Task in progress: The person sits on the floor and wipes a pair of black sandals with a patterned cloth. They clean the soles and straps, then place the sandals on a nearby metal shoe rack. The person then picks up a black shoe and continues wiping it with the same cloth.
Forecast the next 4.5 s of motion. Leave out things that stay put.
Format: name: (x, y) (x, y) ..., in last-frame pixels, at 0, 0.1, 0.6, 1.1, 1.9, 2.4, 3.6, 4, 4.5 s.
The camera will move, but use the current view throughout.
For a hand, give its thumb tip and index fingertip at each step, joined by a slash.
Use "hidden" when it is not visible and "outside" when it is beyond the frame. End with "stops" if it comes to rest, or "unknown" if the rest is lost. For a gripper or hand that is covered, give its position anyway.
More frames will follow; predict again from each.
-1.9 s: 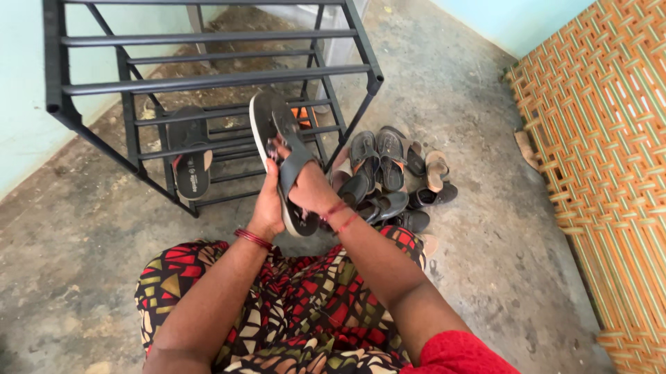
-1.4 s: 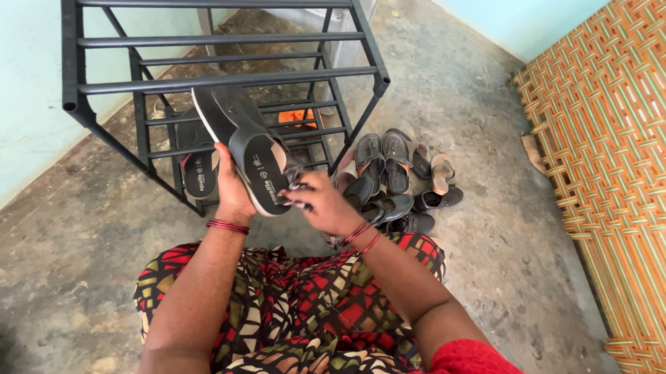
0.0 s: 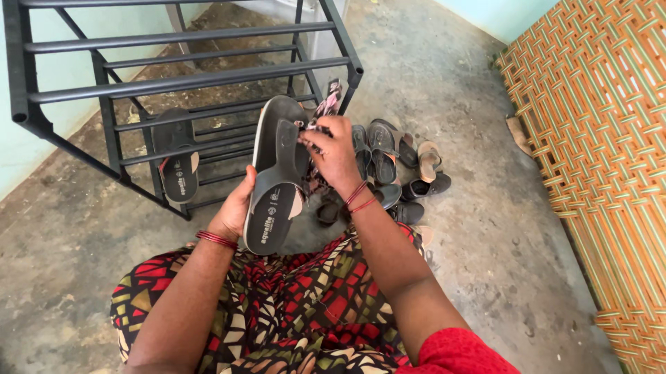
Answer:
black thong sandal with white sole: (277, 175) (270, 172) (266, 167) (259, 163) (278, 181) (277, 157) (281, 162) (293, 184) (262, 169)
black and pink floral cloth: (321, 127) (308, 143) (318, 157) (293, 187) (291, 159) (273, 192) (300, 167) (342, 154) (314, 175)
left hand: (247, 167)/(287, 176) (238, 165)/(280, 173) (234, 162)/(277, 169) (226, 163)/(273, 165) (289, 187)/(283, 167) (271, 179)/(280, 179) (281, 191)/(277, 154) (288, 200)/(287, 183) (236, 163)/(259, 168)
right hand: (307, 146)/(305, 137) (296, 165)/(294, 158) (316, 142)/(316, 130) (288, 172)/(297, 161) (280, 158)/(294, 120) (277, 183)/(278, 164) (304, 145)/(303, 122) (337, 130)/(320, 128) (301, 165)/(292, 160)

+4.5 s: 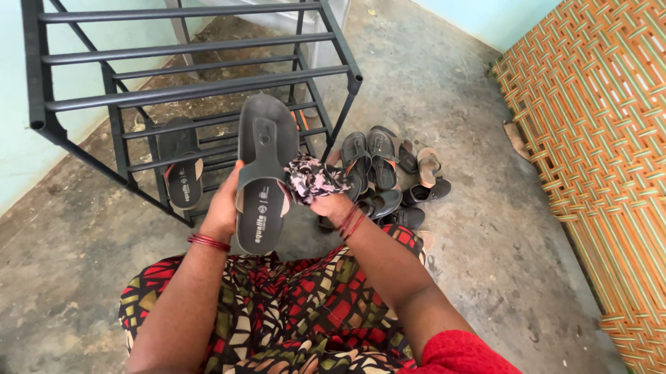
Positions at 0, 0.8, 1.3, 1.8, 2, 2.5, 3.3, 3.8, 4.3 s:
black thong sandal with white sole: (263, 172) (252, 164) (245, 156) (256, 164) (262, 176) (260, 173) (264, 159) (268, 162) (265, 167)
black and pink floral cloth: (314, 179) (334, 164) (270, 210) (274, 196) (281, 190) (289, 180) (302, 173) (283, 178) (293, 175)
left hand: (238, 167)/(260, 171) (234, 161)/(253, 152) (219, 158)/(239, 148) (230, 160)/(250, 154) (234, 158)/(254, 154) (233, 159)/(257, 155) (276, 173)/(284, 166) (272, 181)/(271, 155) (270, 186)/(272, 153)
right hand: (302, 168)/(293, 164) (331, 141)/(341, 126) (286, 206)/(264, 187) (276, 201)/(261, 186) (281, 188)/(272, 176) (292, 185)/(279, 173) (311, 168)/(301, 149) (283, 175)/(263, 159) (304, 166)/(286, 153)

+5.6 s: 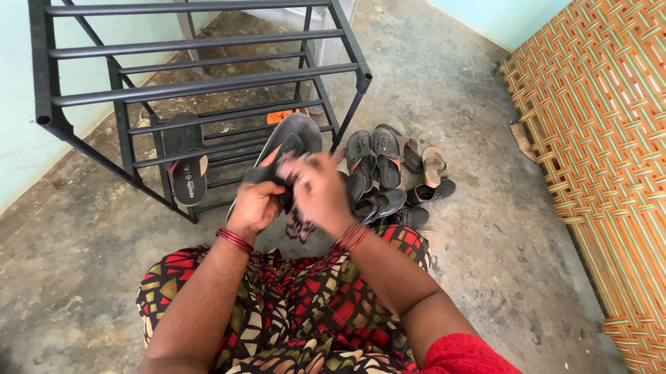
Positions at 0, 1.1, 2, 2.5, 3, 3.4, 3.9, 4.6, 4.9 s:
black thong sandal with white sole: (275, 164) (267, 179) (272, 178) (278, 170) (275, 179) (279, 175) (298, 142) (289, 148) (287, 143)
black and pink floral cloth: (296, 197) (315, 185) (296, 199) (284, 222) (315, 176) (323, 171) (324, 171) (341, 160) (279, 189)
left hand: (279, 191)/(285, 147) (279, 197)/(292, 163) (288, 194)/(294, 166) (258, 160)/(279, 149) (275, 168)/(298, 158) (259, 160)/(290, 155) (244, 156)/(266, 162) (259, 159)/(300, 160) (266, 163)/(291, 162)
right hand: (298, 179)/(290, 162) (299, 169)/(302, 156) (304, 161)/(309, 154) (274, 203)/(272, 195) (314, 145)/(314, 122) (339, 123)/(338, 125) (331, 131)/(330, 134) (381, 126)/(372, 123) (270, 180)/(280, 161)

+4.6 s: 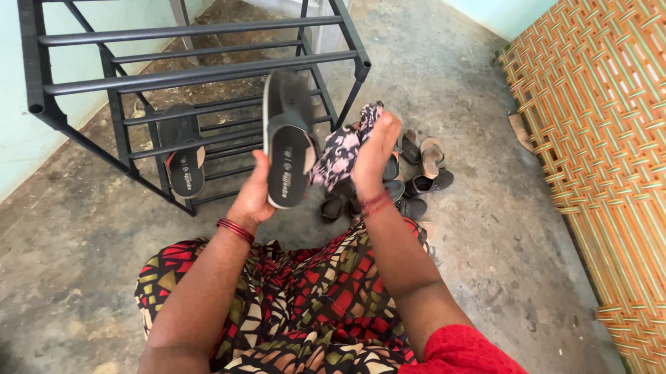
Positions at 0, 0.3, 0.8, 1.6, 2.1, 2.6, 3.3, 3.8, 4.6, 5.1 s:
black thong sandal with white sole: (289, 139) (287, 135) (260, 132) (267, 173) (280, 190) (292, 208) (290, 204) (290, 202) (288, 203) (289, 190)
black and pink floral cloth: (341, 152) (279, 180) (287, 175) (311, 194) (319, 164) (295, 152) (315, 177) (314, 172) (296, 163) (311, 158)
left hand: (258, 149)/(300, 151) (265, 155)/(291, 154) (234, 149)/(270, 144) (240, 149)/(270, 154) (272, 166)/(281, 159) (285, 180)/(288, 162) (286, 176)/(281, 162) (290, 179)/(285, 167) (283, 182)/(277, 171) (281, 174)/(279, 152)
right hand: (382, 117)/(373, 114) (270, 171)/(280, 152) (299, 187)/(283, 173) (298, 204)/(293, 172) (319, 156)/(315, 140) (293, 161)/(293, 154) (302, 154)/(314, 151) (301, 158)/(312, 156) (295, 167)/(287, 152) (311, 153)/(305, 138)

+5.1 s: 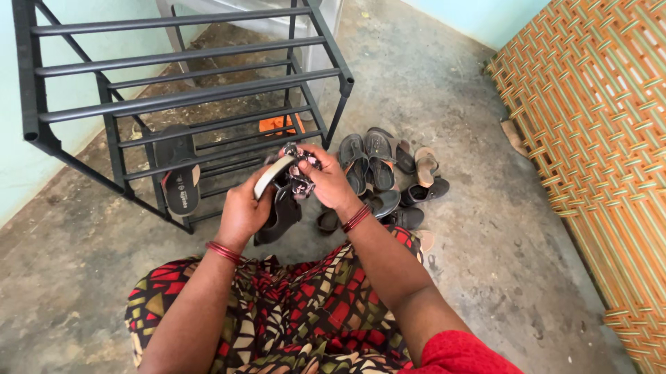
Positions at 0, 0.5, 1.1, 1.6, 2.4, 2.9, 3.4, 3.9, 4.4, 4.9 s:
black thong sandal with white sole: (280, 204) (275, 212) (277, 220) (280, 217) (274, 228) (276, 224) (274, 220) (277, 215) (270, 214) (275, 227)
black and pink floral cloth: (300, 171) (283, 171) (292, 168) (306, 171) (307, 189) (299, 184) (299, 186) (303, 188) (318, 206) (295, 180)
left hand: (271, 189)/(268, 167) (269, 196)/(266, 176) (272, 193)/(272, 182) (276, 194)/(279, 179) (277, 200)/(275, 188) (276, 196)/(274, 181) (272, 192)/(271, 177) (273, 187)/(270, 173) (263, 185)/(261, 171) (282, 198)/(276, 186)
right hand: (300, 166)/(293, 153) (289, 181)/(278, 168) (284, 173)/(287, 146) (299, 156)/(298, 146) (290, 183)/(283, 162) (284, 165)/(284, 156) (289, 151)/(288, 150) (290, 165)/(291, 153) (291, 185)/(285, 162) (288, 180)/(277, 156)

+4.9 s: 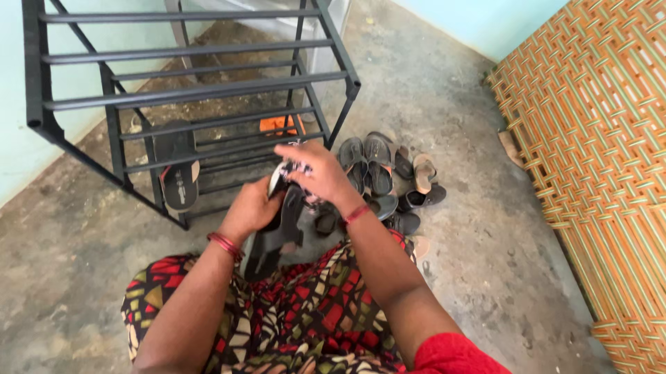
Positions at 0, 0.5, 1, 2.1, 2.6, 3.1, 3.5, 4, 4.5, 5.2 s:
black thong sandal with white sole: (277, 220) (281, 205) (282, 202) (276, 207) (285, 206) (285, 209) (286, 204) (282, 204) (277, 196) (277, 199)
black and pink floral cloth: (300, 175) (308, 185) (304, 182) (301, 168) (309, 181) (308, 187) (312, 186) (303, 165) (301, 170) (311, 185)
left hand: (286, 192)/(280, 181) (277, 177)/(274, 166) (276, 178)/(270, 168) (270, 178)/(267, 168) (283, 182)/(278, 172) (285, 183)/(279, 176) (286, 182)/(278, 176) (281, 178)/(276, 167) (277, 174)/(270, 160) (270, 174)/(267, 164)
right hand: (292, 175)/(283, 149) (295, 163)/(295, 151) (295, 157)/(292, 157) (294, 166)/(290, 158) (296, 158)/(308, 157) (292, 159)/(303, 159) (295, 158)/(306, 160) (291, 162)/(300, 156) (297, 168)/(302, 164) (294, 166)/(305, 142)

